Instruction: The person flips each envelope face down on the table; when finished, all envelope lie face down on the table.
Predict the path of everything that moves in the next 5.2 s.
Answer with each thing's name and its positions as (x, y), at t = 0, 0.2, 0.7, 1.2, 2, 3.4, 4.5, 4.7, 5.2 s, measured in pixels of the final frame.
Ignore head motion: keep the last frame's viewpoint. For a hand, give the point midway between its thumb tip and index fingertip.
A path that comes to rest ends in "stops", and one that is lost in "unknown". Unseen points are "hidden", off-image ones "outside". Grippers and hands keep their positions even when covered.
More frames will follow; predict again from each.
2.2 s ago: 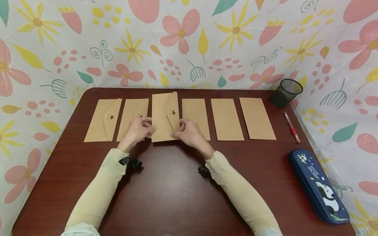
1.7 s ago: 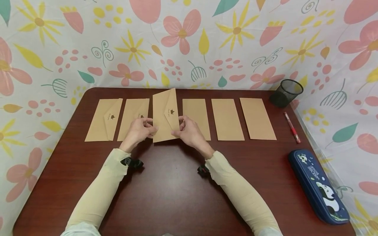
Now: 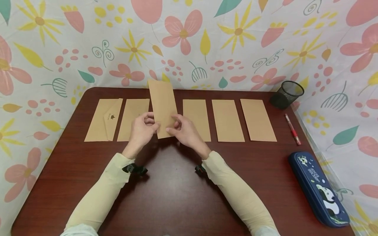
brown paper envelope: (164, 109) (163, 109) (164, 114) (165, 119) stops
left hand: (165, 120) (162, 119) (159, 121) (160, 124) (160, 126) (149, 118) (131, 121) (130, 121) (128, 124)
right hand: (175, 122) (179, 122) (180, 124) (179, 133) (178, 137) (167, 127) (146, 132) (148, 131) (154, 130)

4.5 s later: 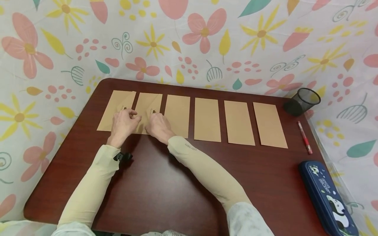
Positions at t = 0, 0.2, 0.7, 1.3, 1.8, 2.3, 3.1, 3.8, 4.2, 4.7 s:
brown paper envelope: (146, 113) (146, 113) (146, 112) (148, 109) (148, 108) (149, 109) (149, 102) (142, 95) (143, 98) (142, 101)
left hand: (144, 115) (143, 115) (140, 117) (144, 116) (144, 114) (144, 115) (152, 111) (154, 112) (148, 114) (139, 113)
right hand: (157, 127) (158, 126) (164, 125) (168, 125) (166, 117) (165, 118) (160, 113) (150, 116) (152, 115) (160, 115)

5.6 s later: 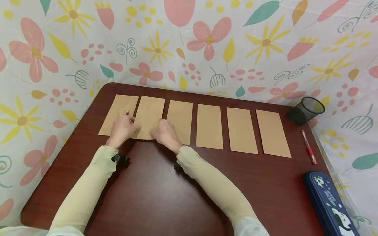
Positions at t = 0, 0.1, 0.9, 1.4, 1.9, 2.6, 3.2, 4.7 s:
left hand: (143, 123) (144, 123) (142, 128) (142, 128) (139, 121) (113, 117) (112, 122) (110, 121)
right hand: (161, 132) (162, 134) (161, 135) (163, 134) (157, 132) (127, 131) (129, 130) (135, 117)

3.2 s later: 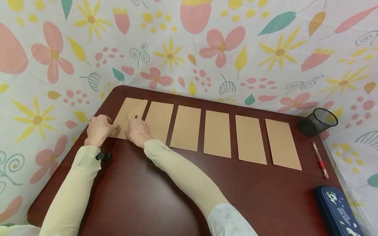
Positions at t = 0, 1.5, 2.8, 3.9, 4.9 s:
brown paper envelope: (128, 118) (124, 114) (125, 104) (121, 104) (123, 117)
left hand: (121, 124) (119, 124) (134, 111) (118, 112) (118, 120)
right hand: (136, 133) (144, 121) (135, 120) (139, 117) (134, 135)

